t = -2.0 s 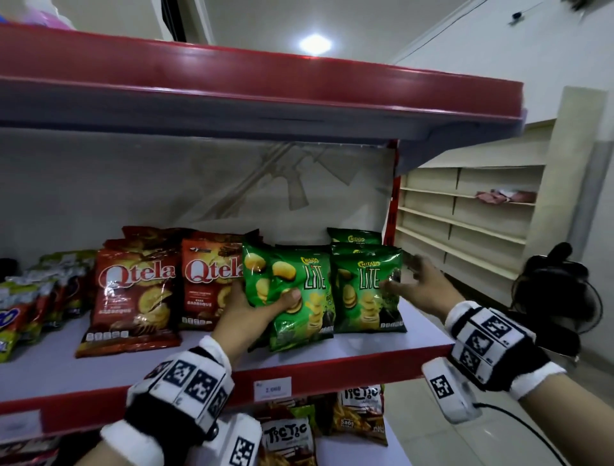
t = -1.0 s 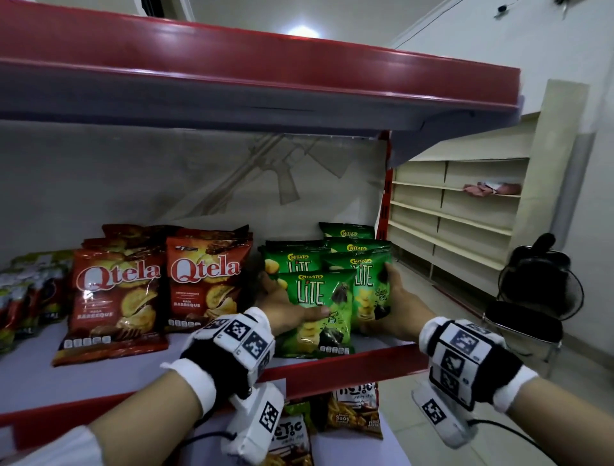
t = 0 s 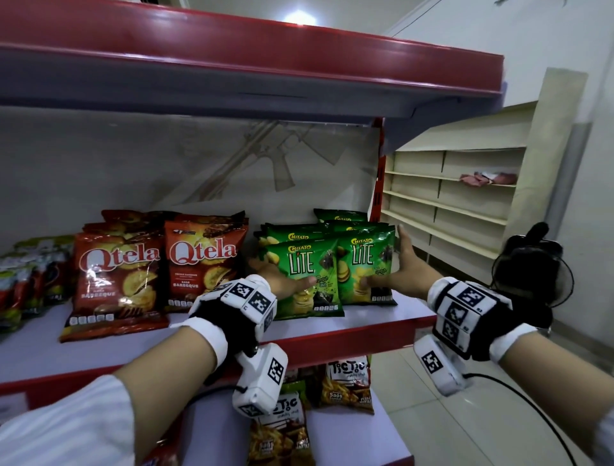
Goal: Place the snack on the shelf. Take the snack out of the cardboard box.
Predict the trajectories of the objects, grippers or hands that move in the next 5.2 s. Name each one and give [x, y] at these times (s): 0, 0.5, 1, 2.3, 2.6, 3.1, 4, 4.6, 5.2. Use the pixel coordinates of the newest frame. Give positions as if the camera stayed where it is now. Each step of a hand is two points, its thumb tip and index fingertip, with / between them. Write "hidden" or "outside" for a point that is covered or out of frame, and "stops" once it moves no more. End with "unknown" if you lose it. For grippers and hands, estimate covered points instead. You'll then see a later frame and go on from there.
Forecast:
green Chitato Lite chip bag: [366, 266] [358, 272] [339, 285] hidden hidden hidden hidden hidden hidden
left hand: [314, 276]/[251, 259] [269, 276]/[249, 257] [178, 342]/[178, 350] outside outside outside outside outside outside
right hand: [365, 281]/[399, 223] [357, 254]/[356, 249] [261, 321]/[257, 321] outside outside outside outside outside outside

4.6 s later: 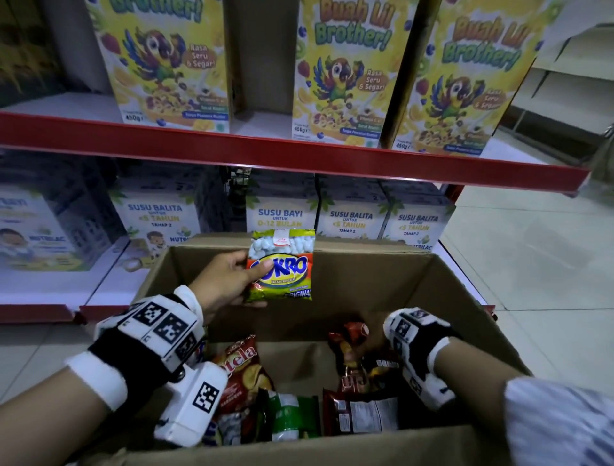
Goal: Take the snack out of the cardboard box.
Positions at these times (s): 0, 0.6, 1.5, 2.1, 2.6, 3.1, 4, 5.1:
yellow Sukro snack packet: [281, 265] [251, 250] [223, 195] [200, 215] [206, 234] [164, 211] [176, 186] [197, 144]
red Qtela barbeque chip bag: [379, 363] [340, 265] [300, 225] [268, 238] [263, 257] [233, 227] [237, 223] [249, 189]
red Qtela barbeque chip bag: [362, 415] [362, 415] [362, 415] [362, 415] [368, 425] [370, 257] [308, 215] [339, 188]
left hand: [272, 262]/[271, 257] [254, 230]/[260, 241] [257, 193]/[265, 186] [255, 233]/[247, 212] [251, 250]/[246, 228] [221, 213]/[212, 202] [242, 201]/[239, 186] [256, 172]/[246, 146]
right hand: [345, 356]/[350, 329] [334, 256]/[328, 230] [314, 211]/[323, 189] [332, 311]/[324, 298] [328, 353]/[321, 336] [375, 257]/[364, 230] [328, 227]/[347, 170] [339, 193]/[331, 169]

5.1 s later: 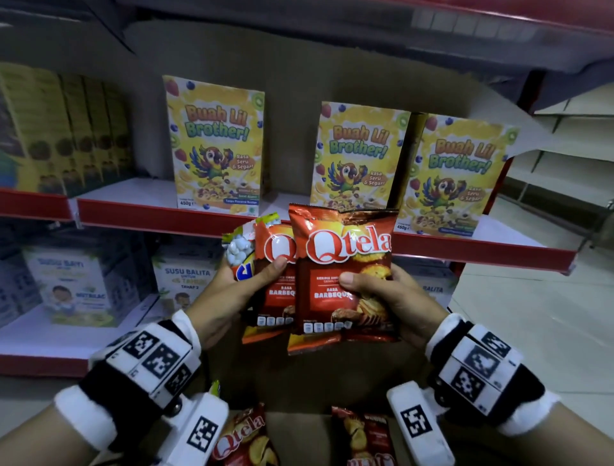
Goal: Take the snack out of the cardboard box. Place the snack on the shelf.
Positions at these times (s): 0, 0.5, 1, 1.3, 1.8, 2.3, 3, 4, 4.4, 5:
yellow Sukro snack packet: [241, 252] [221, 256] [214, 282] [203, 284] [214, 296] [167, 64] hidden hidden outside outside
red Qtela barbeque chip bag: [273, 281] [256, 283] [257, 295] [251, 289] [258, 288] [241, 104] outside outside outside outside
red Qtela barbeque chip bag: [342, 279] [327, 262] [328, 283] [339, 291] [348, 281] [372, 41] hidden outside outside outside
left hand: [279, 264]/[270, 237] [272, 282]/[257, 246] [262, 304]/[245, 269] [250, 297]/[230, 264] [272, 298]/[233, 283] [263, 50]/[187, 79] unknown
right hand: [342, 282]/[338, 257] [335, 276]/[340, 245] [341, 297]/[334, 284] [341, 314]/[348, 290] [333, 317]/[357, 293] [375, 58]/[395, 84] unknown

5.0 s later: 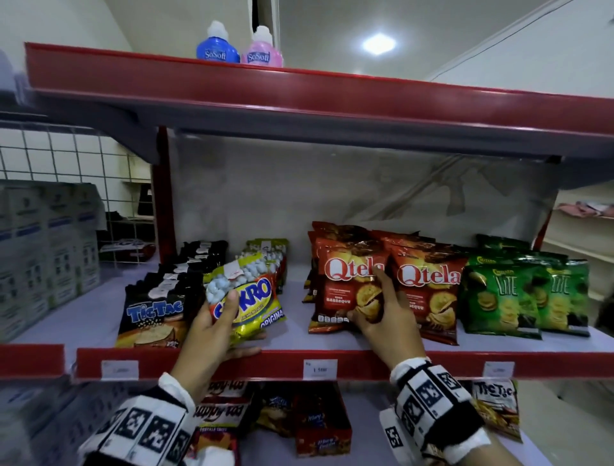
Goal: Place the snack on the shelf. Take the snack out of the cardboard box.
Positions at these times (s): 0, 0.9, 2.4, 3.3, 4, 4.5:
yellow Sukro snack packet: [245, 298] [250, 277] [215, 306] hidden hidden hidden
left hand: [234, 290]/[244, 289] [175, 294]/[173, 286] [213, 367]/[218, 366] outside outside outside
right hand: [349, 313]/[373, 268] [268, 284]/[283, 259] [303, 350]/[303, 349] outside outside outside

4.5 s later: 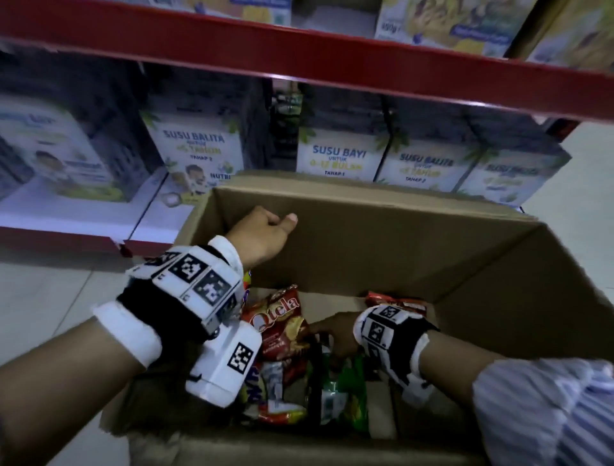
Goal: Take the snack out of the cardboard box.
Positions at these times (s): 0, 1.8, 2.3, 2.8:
green Chitato Lite chip bag: [338, 389] [204, 198] [217, 208] [208, 209]
left hand: [294, 213]/[282, 227] [172, 221]/[187, 171] [210, 233]/[207, 177] [206, 228]/[196, 171]
right hand: [329, 357]/[303, 331] [267, 270]/[262, 255] unknown

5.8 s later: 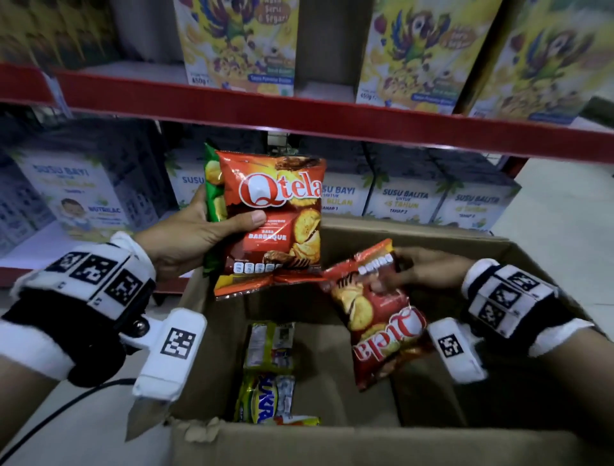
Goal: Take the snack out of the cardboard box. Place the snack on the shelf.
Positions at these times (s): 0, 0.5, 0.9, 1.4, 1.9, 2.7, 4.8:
green Chitato Lite chip bag: [214, 197] [217, 190] [225, 185] [219, 183] [203, 152] [117, 23] hidden
red Qtela barbeque chip bag: [272, 223] [296, 206] [314, 206] [296, 183] [264, 167] outside hidden
red Qtela barbeque chip bag: [377, 312] [397, 118] [406, 115] [417, 100] [405, 94] outside hidden
left hand: [266, 212]/[244, 176] [285, 195]/[267, 181] [296, 194]/[275, 174] [273, 164]/[279, 166] [266, 150]/[231, 135] [221, 21]/[185, 20] unknown
right hand: [379, 286]/[368, 265] [424, 138]/[403, 147] [443, 132]/[430, 138] [389, 196]/[470, 118] [406, 178]/[421, 153] [383, 2]/outside unknown

